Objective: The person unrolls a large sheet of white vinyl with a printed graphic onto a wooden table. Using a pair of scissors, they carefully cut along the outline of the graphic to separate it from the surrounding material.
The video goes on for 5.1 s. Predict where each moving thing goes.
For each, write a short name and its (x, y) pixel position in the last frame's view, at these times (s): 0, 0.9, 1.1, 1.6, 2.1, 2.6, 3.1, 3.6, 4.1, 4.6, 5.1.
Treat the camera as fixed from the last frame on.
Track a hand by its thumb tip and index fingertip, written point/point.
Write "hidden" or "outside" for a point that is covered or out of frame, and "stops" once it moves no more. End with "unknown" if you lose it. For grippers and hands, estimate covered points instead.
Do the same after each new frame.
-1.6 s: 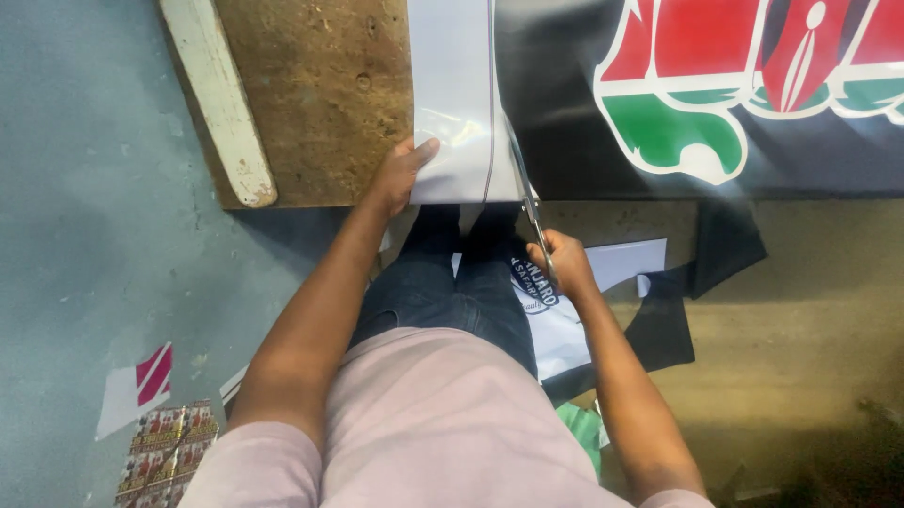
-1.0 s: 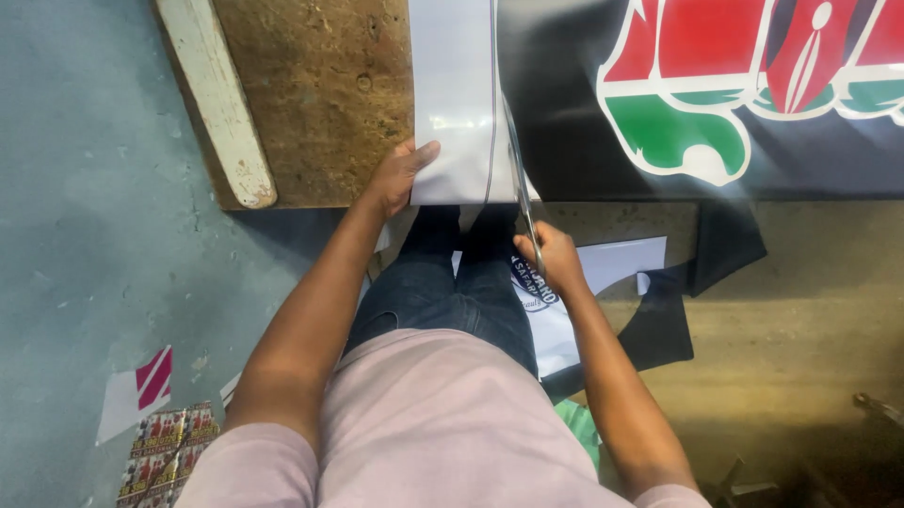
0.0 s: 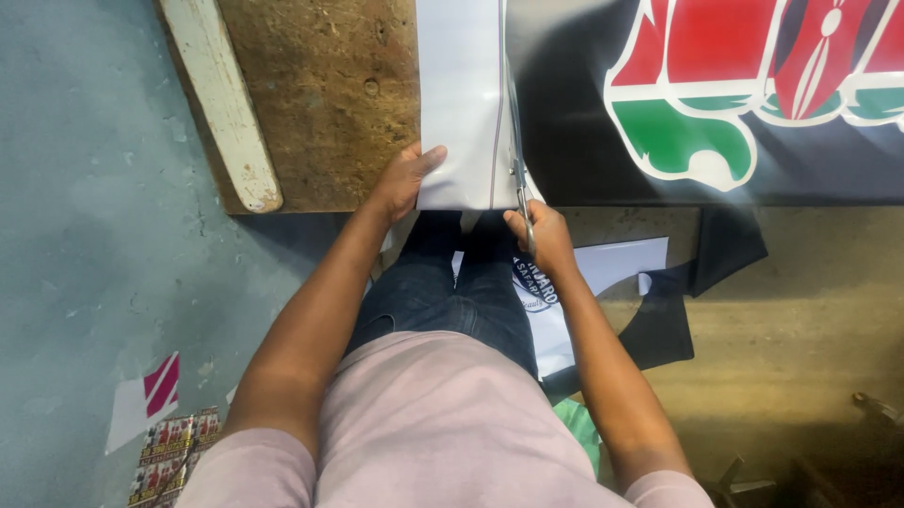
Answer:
large metal scissors: (518, 172) (504, 150) (502, 146) (498, 119) (486, 128) (489, 123) (497, 97) (495, 89) (494, 58) (497, 18) outside
white vinyl border sheet: (462, 92) (460, 74) (458, 61) (457, 45) outside outside outside outside outside outside outside
left hand: (450, 148)/(449, 140) (450, 148)/(451, 142) (448, 148)/(451, 141) (448, 148)/(449, 140) (418, 2)/(415, 15) (424, 4)/(415, 15) (439, 9)/(428, 25) (441, 3)/(429, 21) outside/(429, 16) (438, 5)/(429, 23) (438, 8)/(428, 26)
right hand: (502, 215)/(517, 232) (484, 186)/(500, 211) (481, 180)/(496, 206) (476, 157)/(490, 184) (468, 164)/(483, 185) (469, 151)/(483, 171) (470, 132)/(482, 161) (468, 123)/(480, 154) (462, 87)/(472, 126) (459, 51)/(467, 95) (458, 21)/(465, 68)

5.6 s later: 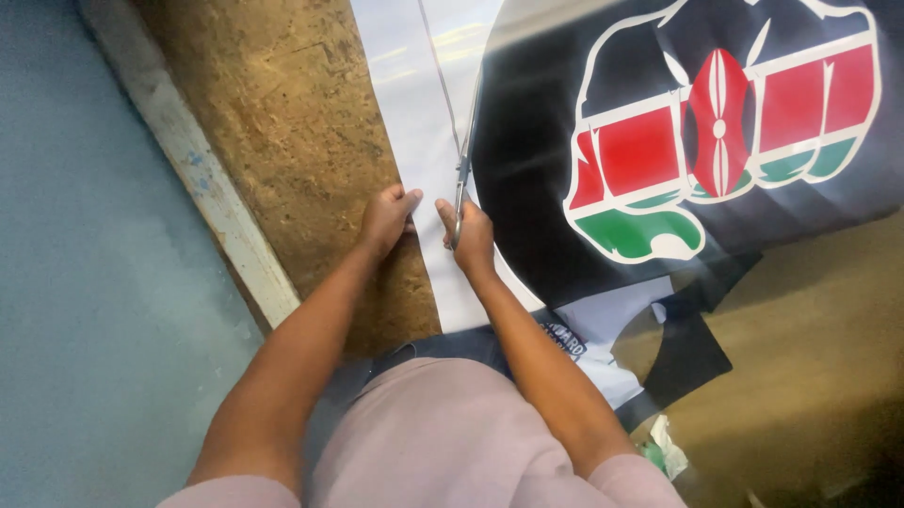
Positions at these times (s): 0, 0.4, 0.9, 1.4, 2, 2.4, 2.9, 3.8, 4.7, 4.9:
large metal scissors: (463, 169) (463, 138) (463, 127) (462, 110) (466, 75) (476, 46) (472, 28) outside outside outside
left hand: (423, 191)/(421, 202) (422, 192)/(421, 203) (387, 105)/(383, 104) (400, 57)/(388, 7) (401, 57)/(387, 7) (399, 57)/(385, 9) (397, 57)/(384, 9) (396, 61)/(384, 13) (393, 68)/(379, 21) (393, 70)/(379, 22)
right hand: (438, 197)/(451, 224) (432, 167)/(444, 199) (430, 156)/(441, 188) (433, 135)/(445, 174) (432, 97)/(432, 133) (439, 72)/(438, 110) (433, 48)/(428, 86) outside/(448, 16) outside outside

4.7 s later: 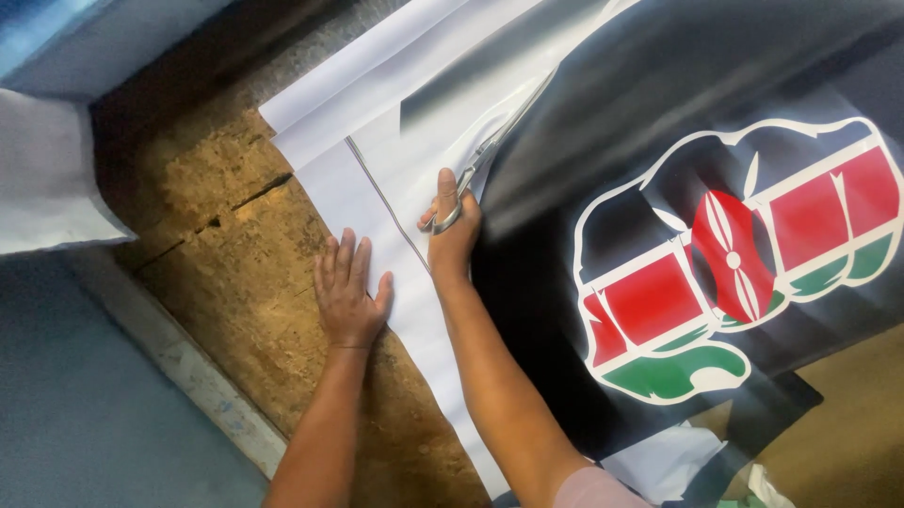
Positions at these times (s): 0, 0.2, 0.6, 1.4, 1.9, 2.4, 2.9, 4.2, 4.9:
large metal scissors: (480, 152) (482, 146) (494, 129) (515, 103) (520, 396) outside outside outside outside
left hand: (390, 273)/(368, 240) (390, 274)/(368, 240) (390, 277)/(369, 242) (391, 277)/(370, 243) (389, 262)/(368, 231) (477, 275)/(457, 251) (649, 386)/(627, 357) (791, 277)/(751, 262) outside
right hand: (447, 170)/(434, 203) (453, 160)/(437, 193) (464, 140)/(447, 171) (484, 112)/(464, 146) (523, 442)/(541, 460) outside outside outside outside

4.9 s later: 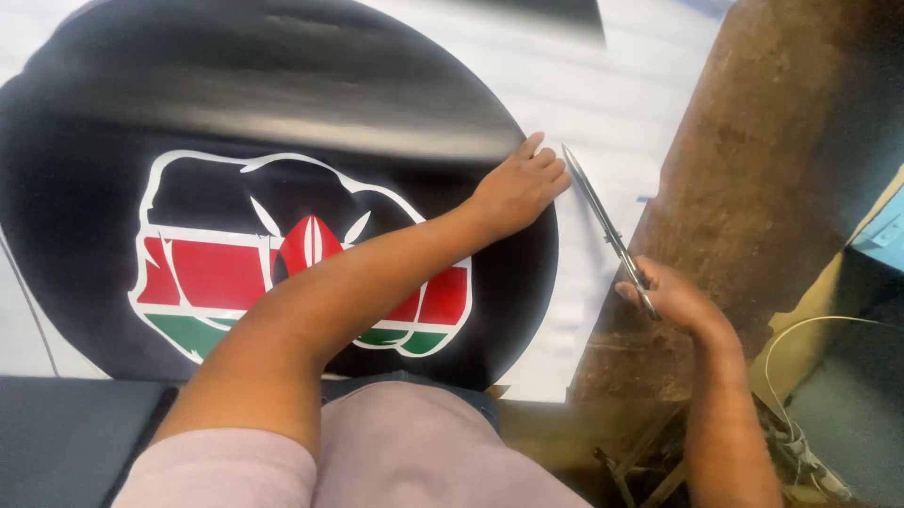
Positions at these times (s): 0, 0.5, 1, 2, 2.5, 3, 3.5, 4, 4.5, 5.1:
large metal scissors: (616, 240) (575, 168) (521, 96) (518, 80) (513, 74) (520, 73) (515, 65) (499, 43) (497, 36) (485, 12)
left hand: (549, 190)/(551, 188) (545, 202)/(555, 209) (387, 93)/(349, 53) (386, 51)/outside (386, 53)/outside (388, 53)/outside (389, 54)/outside (386, 49)/outside stops
right hand: (614, 293)/(628, 289) (604, 209)/(612, 215) (542, 146)/(569, 142) (537, 132)/(560, 130) (533, 125)/(571, 119) (541, 118)/(578, 118) (536, 109)/(562, 112) (533, 81)/(537, 86) (527, 76)/(531, 76) (519, 48)/(532, 50)

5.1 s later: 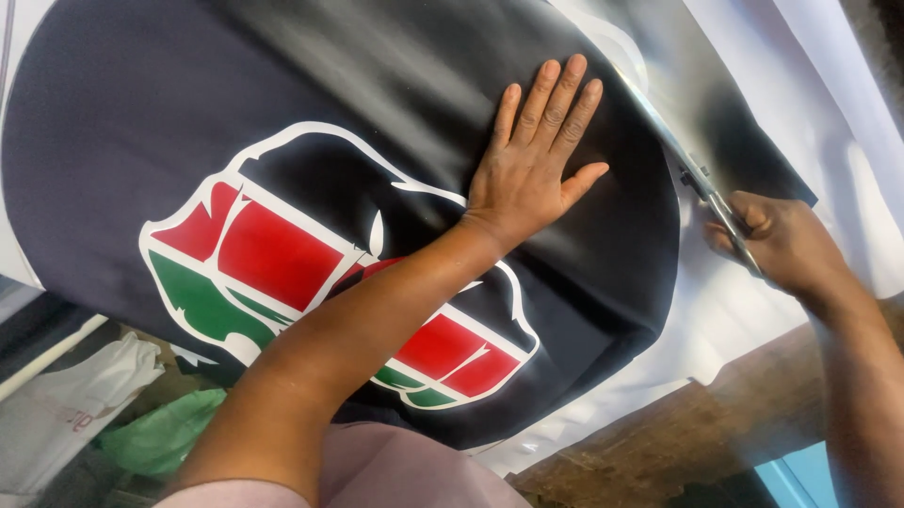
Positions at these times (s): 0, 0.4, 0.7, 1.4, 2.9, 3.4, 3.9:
large metal scissors: (698, 176) (696, 160) (695, 154) (704, 146) (522, 402) (531, 399) (488, 379)
round black vinyl graphic with flag fist: (370, 289) (370, 289) (370, 289) (370, 289) (370, 289) (360, 290) (388, 343)
white vinyl border sheet: (749, 176) (749, 176) (749, 176) (749, 176) (749, 176) (804, 333) hidden
right hand: (709, 231)/(717, 240) (707, 214)/(731, 227) (705, 208)/(733, 222) (705, 190)/(741, 198) (498, 435)/(498, 439) (502, 430)/(502, 436) (471, 409)/(473, 417)

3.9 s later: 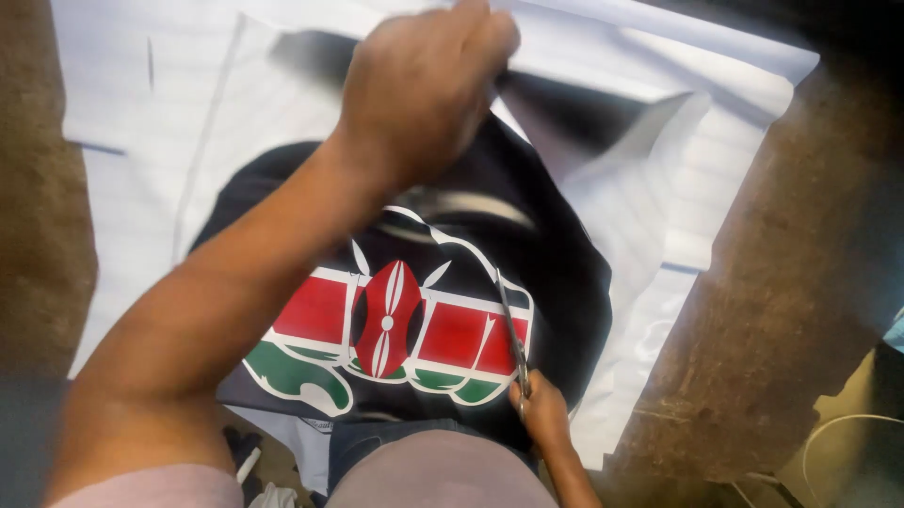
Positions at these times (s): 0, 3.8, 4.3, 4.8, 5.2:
large metal scissors: (518, 353) hidden hidden outside outside
round black vinyl graphic with flag fist: (387, 320) (369, 285) (406, 261) (395, 252) (384, 283)
left hand: (471, 67)/(487, 63) (488, 398)/(495, 387) (541, 390)/(558, 390) (510, 416)/(519, 410) (364, 480)/(356, 464)

